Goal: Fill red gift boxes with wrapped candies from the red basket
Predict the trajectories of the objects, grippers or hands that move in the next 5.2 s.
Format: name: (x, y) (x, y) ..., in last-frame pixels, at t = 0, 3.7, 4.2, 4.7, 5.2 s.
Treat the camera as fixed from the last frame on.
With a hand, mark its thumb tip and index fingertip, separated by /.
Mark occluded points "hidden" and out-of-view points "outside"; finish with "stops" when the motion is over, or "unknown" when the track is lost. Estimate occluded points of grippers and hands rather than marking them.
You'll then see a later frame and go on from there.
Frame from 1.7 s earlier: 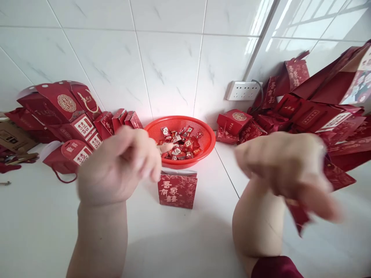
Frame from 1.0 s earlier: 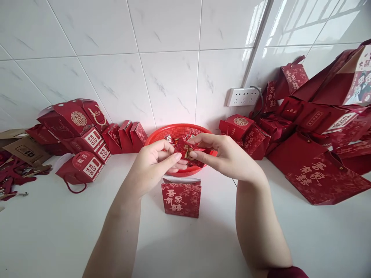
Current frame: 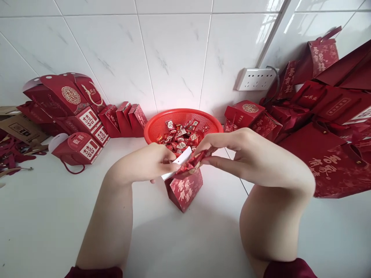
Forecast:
red floral gift box: (185, 187) hidden hidden (102, 132) (102, 129)
right hand: (208, 159)/(194, 161) (209, 149)/(209, 149) (209, 146)/(210, 147) (243, 134)/(241, 137) (253, 126)/(248, 124)

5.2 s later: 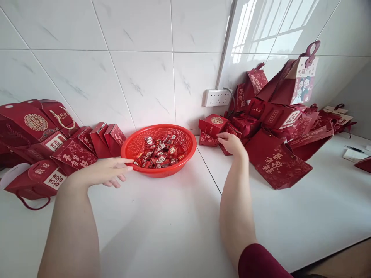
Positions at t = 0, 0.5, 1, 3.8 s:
red floral gift box: (231, 134) (232, 138) (236, 149) (161, 206)
left hand: (133, 164)/(129, 162) (139, 169)/(136, 163) (138, 166)/(136, 161) (153, 210)/(168, 206)
right hand: (219, 139)/(216, 137) (217, 132)/(216, 131) (245, 133)/(245, 131) (171, 204)/(186, 205)

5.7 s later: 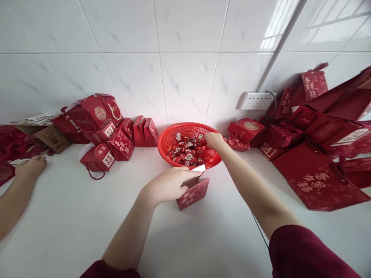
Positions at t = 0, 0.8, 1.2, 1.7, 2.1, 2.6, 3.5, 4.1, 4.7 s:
red and gold candy packet with bride and groom: hidden (185, 144) (183, 152) (186, 140) (187, 142) (187, 142) (187, 143) (192, 144) (207, 143)
left hand: (187, 184)/(207, 173) (180, 149)/(177, 156) (181, 151)/(179, 155) (183, 149)/(184, 149) (183, 150)/(183, 155) (184, 150)/(183, 155) (185, 152)/(184, 155) (187, 158)/(185, 165) (192, 172)/(196, 172)

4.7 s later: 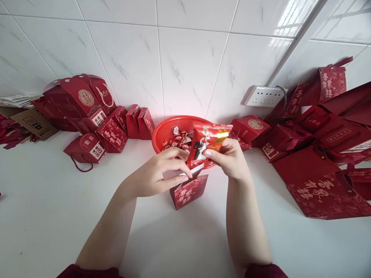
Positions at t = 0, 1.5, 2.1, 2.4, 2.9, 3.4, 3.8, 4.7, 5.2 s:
red floral gift box: (189, 190) hidden (186, 188) (186, 193) (186, 199) stops
red and gold candy packet with bride and groom: (208, 142) (190, 175) hidden hidden hidden hidden hidden hidden hidden
right hand: (203, 152)/(202, 150) (199, 179)/(206, 182) (210, 150)/(205, 152) (218, 143)/(215, 143) (195, 146)/(198, 144) (185, 165)/(181, 142) (190, 157)/(190, 153) (193, 140)/(197, 149) (191, 140)/(197, 151)

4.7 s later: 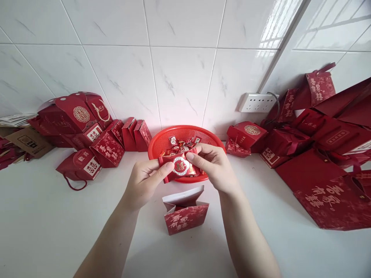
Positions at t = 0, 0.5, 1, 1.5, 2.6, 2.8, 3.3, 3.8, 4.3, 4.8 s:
red floral gift box: (186, 215) (186, 215) (186, 215) (186, 215) (186, 215) (186, 215) (186, 215) (186, 215) (187, 217) (186, 222)
red candy packet with round white emblem: (180, 165) (176, 167) (177, 165) (177, 159) (172, 157) (171, 157) (188, 186) (211, 190) (185, 197) (183, 210)
left hand: (172, 164)/(171, 179) (169, 162)/(177, 164) (170, 161)/(175, 171) (178, 165)/(178, 170) (178, 165)/(179, 171) (176, 165)/(176, 176) (176, 174)/(181, 170) (182, 204)/(186, 206) (180, 218)/(185, 204) (180, 213)/(185, 205)
right hand: (187, 154)/(193, 163) (185, 154)/(193, 165) (187, 152)/(193, 164) (189, 149)/(191, 161) (185, 150)/(187, 160) (184, 151)/(185, 161) (205, 170)/(200, 171) (222, 174)/(215, 173) (194, 189)/(185, 195) (185, 202)/(184, 213)

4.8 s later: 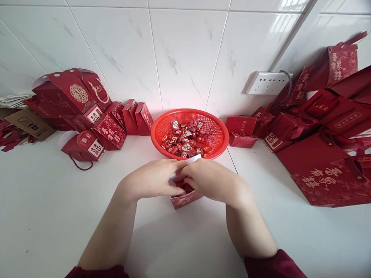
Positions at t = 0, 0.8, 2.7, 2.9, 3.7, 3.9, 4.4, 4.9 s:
red floral gift box: (187, 196) (188, 187) (125, 134) (125, 133) (126, 131) stops
small red box with gold emblem: (241, 126) (241, 126) (241, 126) (241, 126) (241, 126) (241, 126) (241, 126) (253, 122)
left hand: (182, 188)/(187, 181) (177, 175)/(181, 182) (120, 132)/(119, 134) unknown
right hand: (187, 178)/(185, 187) (201, 173)/(198, 177) (199, 160)/(193, 161) (198, 156)/(191, 156) (207, 151)/(202, 150) (238, 142)/(233, 141) (249, 139)/(247, 138) (262, 123)/(262, 115)

